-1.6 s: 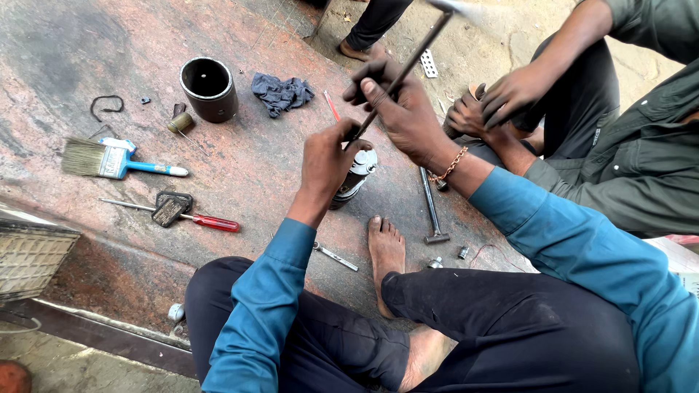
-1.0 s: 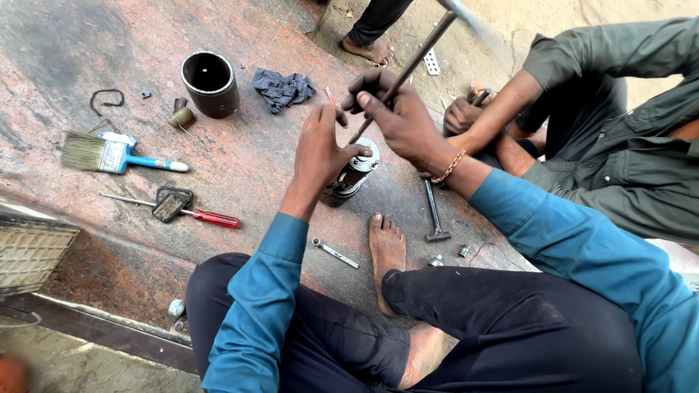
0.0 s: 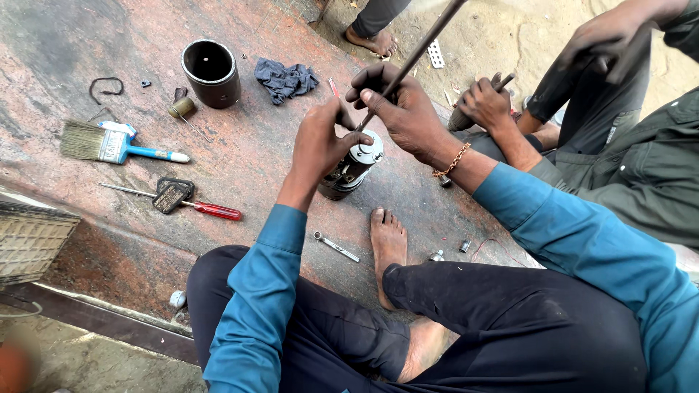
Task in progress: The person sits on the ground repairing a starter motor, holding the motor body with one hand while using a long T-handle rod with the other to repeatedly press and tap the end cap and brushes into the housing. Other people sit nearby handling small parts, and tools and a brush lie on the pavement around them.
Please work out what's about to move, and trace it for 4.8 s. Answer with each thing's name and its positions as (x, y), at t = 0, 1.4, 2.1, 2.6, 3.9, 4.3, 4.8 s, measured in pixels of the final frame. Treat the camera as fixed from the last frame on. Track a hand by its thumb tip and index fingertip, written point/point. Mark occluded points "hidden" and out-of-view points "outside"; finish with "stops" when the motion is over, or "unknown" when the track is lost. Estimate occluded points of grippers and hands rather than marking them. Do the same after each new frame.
long metal T-handle socket wrench: (407, 68) (402, 71) (402, 77) (395, 74) (391, 79) (385, 77) (393, 80)
left hand: (370, 140)/(346, 115) (376, 142)/(353, 121) (373, 150)/(358, 115) (363, 134)/(368, 110) (372, 147)/(347, 111) (371, 136)/(363, 107) (377, 141)/(338, 97)

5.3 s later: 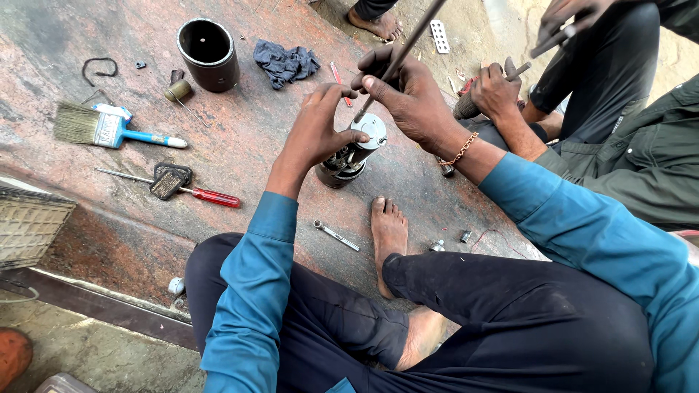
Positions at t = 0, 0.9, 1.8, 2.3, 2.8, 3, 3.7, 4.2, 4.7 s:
long metal T-handle socket wrench: (393, 64) (399, 59) (385, 60) (392, 61) (394, 65) (394, 63) (393, 51) (408, 48) (401, 47)
left hand: (367, 141)/(351, 91) (376, 109)/(377, 97) (371, 113)/(370, 95) (370, 114)/(369, 99) (376, 123)/(361, 85) (370, 119)/(364, 98) (364, 112)/(370, 94) (383, 131)/(344, 93) (369, 111)/(369, 96)

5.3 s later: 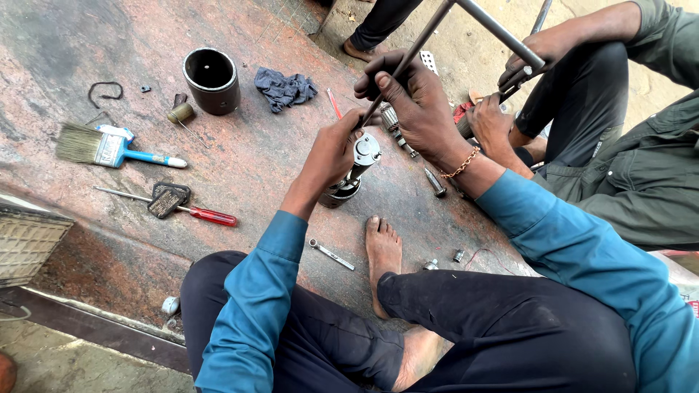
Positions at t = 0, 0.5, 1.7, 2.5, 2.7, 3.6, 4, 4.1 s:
long metal T-handle socket wrench: (404, 63) (399, 66) (390, 78) (375, 74) (376, 68) (377, 71) stops
left hand: (361, 132)/(372, 115) (372, 133)/(347, 103) (357, 197)/(340, 137) (346, 197)/(330, 132) (344, 174)/(336, 130) (349, 141)/(359, 119) (358, 143)/(340, 118) (356, 144)/(350, 123)
right hand: (378, 78)/(372, 70) (378, 70)/(370, 64) (383, 65)/(372, 64) (365, 69)/(356, 63) (363, 72)/(355, 65) (358, 84)/(352, 76) stops

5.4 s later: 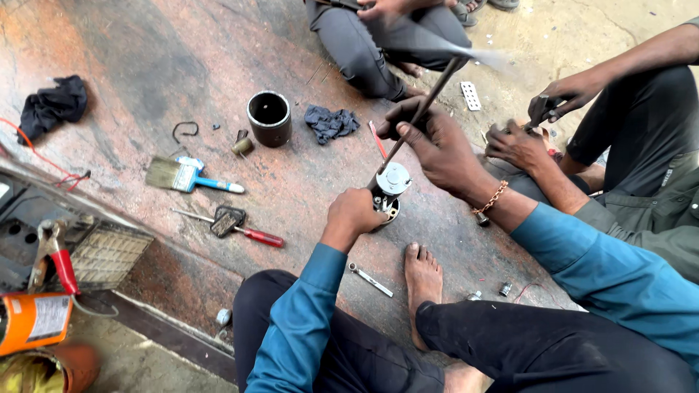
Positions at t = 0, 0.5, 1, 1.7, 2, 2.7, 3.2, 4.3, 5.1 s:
left hand: (385, 218)/(367, 206) (390, 216)/(380, 183) (388, 168)/(389, 157) (390, 166)/(397, 144) (385, 166)/(398, 142) (405, 168)/(367, 161) (386, 164)/(398, 145) (395, 165)/(380, 137) (385, 169)/(395, 153)

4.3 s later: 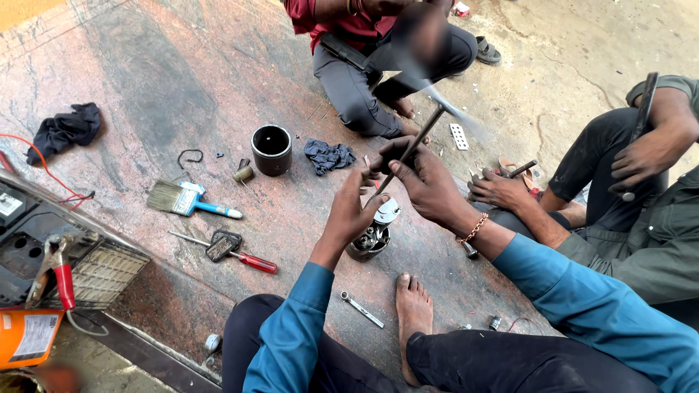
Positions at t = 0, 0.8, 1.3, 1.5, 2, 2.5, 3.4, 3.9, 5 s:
long metal T-handle socket wrench: (411, 148) (407, 149) (404, 154) (401, 154) (425, 139) (446, 151) (437, 160) (435, 158) (436, 163)
left hand: (389, 198)/(375, 172) (379, 202)/(389, 186) (387, 211)/(367, 177) (373, 210)/(373, 184) (380, 199)/(384, 185) (390, 207)/(402, 191) (409, 206)/(391, 194) (410, 202)/(402, 195) (421, 216)/(389, 181)
right hand: (392, 166)/(385, 154) (389, 166)/(383, 156) (389, 165)/(381, 156) (389, 165)/(382, 160) (416, 143)/(409, 131) (434, 156)/(426, 146) (430, 166)/(422, 158) (422, 169)/(412, 162) (421, 176)/(412, 172)

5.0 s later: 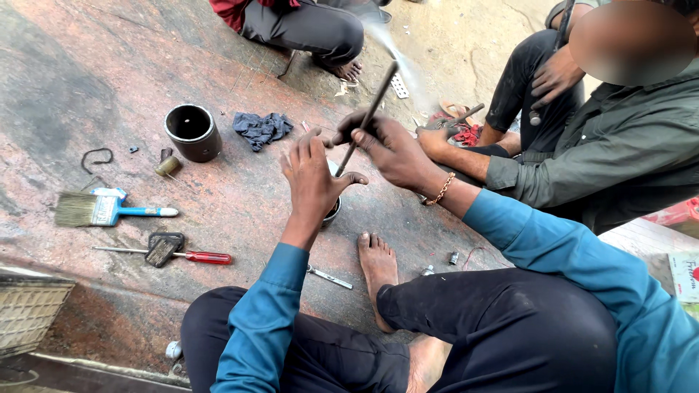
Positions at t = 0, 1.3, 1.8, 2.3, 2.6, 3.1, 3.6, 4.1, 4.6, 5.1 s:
long metal T-handle socket wrench: (367, 118) (365, 121) (357, 118) (370, 141) (372, 143) (366, 107) (389, 107) (384, 109) (380, 106) (363, 114)
starter motor with silver end cap: (327, 196) (322, 199) (316, 194) (314, 205) (314, 205) (322, 198) (319, 186) (311, 195) (308, 194) (324, 202)
left hand: (364, 176)/(325, 145) (363, 171)/(346, 150) (331, 170)/(314, 149) (259, 190)/(256, 186) (287, 194)/(280, 185) (339, 173)/(349, 141) (364, 162)/(359, 137) (366, 158)/(352, 131) (375, 152)/(353, 127) (351, 163)/(336, 133)
right hand: (354, 134)/(345, 132) (361, 128)/(360, 123) (365, 122)/(348, 124) (356, 139)/(349, 144) (369, 159)/(365, 144) (358, 124)/(354, 122) (370, 129)/(362, 130) (376, 109)/(364, 108) (369, 115)/(363, 113) (348, 119)/(345, 118)

